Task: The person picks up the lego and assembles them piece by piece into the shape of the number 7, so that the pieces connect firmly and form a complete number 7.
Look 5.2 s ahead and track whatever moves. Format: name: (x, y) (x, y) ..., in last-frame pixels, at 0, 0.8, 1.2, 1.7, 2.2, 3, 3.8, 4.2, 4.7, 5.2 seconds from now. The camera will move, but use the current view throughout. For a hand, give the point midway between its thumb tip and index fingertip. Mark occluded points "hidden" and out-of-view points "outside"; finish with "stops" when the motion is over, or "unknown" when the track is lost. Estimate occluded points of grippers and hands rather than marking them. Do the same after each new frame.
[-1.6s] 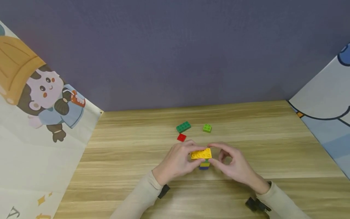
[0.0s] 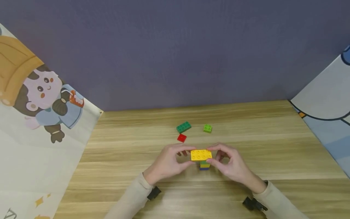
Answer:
small red lego brick: (182, 138) (182, 138) (182, 138) (182, 136) (183, 136) (182, 135) (182, 138) (182, 138) (182, 141) (183, 145)
left hand: (197, 157) (182, 139) (183, 138) (186, 137) (187, 136) (186, 135) (187, 139) (187, 139) (187, 142) (190, 148)

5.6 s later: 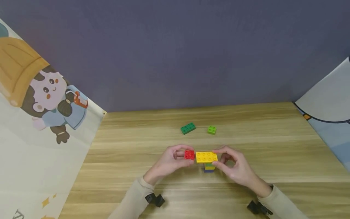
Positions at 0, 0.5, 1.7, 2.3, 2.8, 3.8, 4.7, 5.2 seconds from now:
left hand: (195, 157) (198, 159) (201, 159) stops
right hand: (215, 160) (215, 160) (215, 160) (215, 161) (216, 160) (218, 147) (211, 138) (207, 134)

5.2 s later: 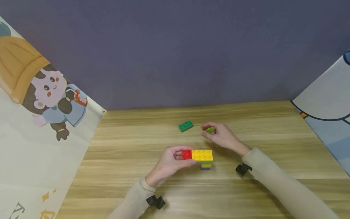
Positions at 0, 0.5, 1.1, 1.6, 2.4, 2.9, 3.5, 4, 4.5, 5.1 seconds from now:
long dark green lego brick: (186, 126) (186, 126) (186, 126) (185, 127) (184, 128) (184, 128) (184, 128) (184, 131) (188, 134) (191, 130)
right hand: (204, 132) (199, 124) (193, 123) (190, 124) (189, 127) (188, 127) (188, 128) (189, 132) (191, 132) (195, 128)

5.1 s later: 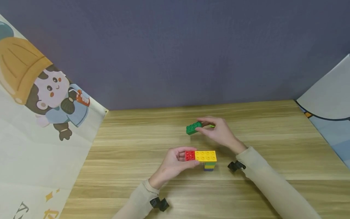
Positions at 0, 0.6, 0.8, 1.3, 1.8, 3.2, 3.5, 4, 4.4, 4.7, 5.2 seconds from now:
yellow-topped lego stack: (207, 159) (207, 159) (207, 159) (208, 159) (208, 162) (210, 159) (211, 159) (210, 162) (206, 169) (209, 166) (211, 162)
long dark green lego brick: (194, 128) (196, 129) (196, 130) (196, 136) (196, 149) (196, 153) (197, 154) (196, 157) (190, 165) (194, 160) (196, 157)
right hand: (197, 126) (201, 127) (202, 127) (203, 137) (203, 150) (203, 158) (203, 157) (202, 162) (198, 169) (203, 165) (211, 159)

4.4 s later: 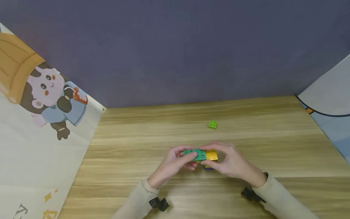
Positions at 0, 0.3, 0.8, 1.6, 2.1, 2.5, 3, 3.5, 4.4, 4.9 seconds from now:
yellow-topped lego stack: (210, 158) (213, 155) (214, 152) (215, 152) (214, 157) (212, 162) (214, 159) (215, 155) (213, 161) (214, 156)
long dark green lego brick: (195, 155) (198, 151) (200, 148) (201, 148) (199, 153) (198, 158) (200, 155) (202, 152) (200, 157) (200, 153)
left hand: (199, 154) (202, 151) (204, 148) (211, 150) (210, 156) (211, 162) (213, 157) (215, 153) (212, 159) (213, 155)
right hand: (203, 159) (207, 155) (214, 148) (217, 151) (215, 155) (214, 161) (215, 159) (218, 155) (220, 135) (220, 125)

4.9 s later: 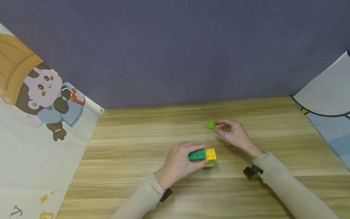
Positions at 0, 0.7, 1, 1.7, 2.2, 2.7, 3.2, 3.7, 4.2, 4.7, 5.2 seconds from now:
long dark green lego brick: (197, 155) (197, 154) (196, 157) (197, 154) (198, 152) (197, 148) stops
small lime green lego brick: (211, 125) (211, 125) (210, 127) (210, 125) (210, 125) (211, 125) (213, 126) (214, 130) (213, 139) (212, 144) (211, 145)
left hand: (210, 156) (210, 156) (209, 159) (210, 156) (211, 154) (210, 150) stops
right hand: (217, 127) (214, 123) (213, 126) (213, 125) (213, 125) (213, 124) (216, 127) (218, 130) (218, 139) (218, 144) (216, 146)

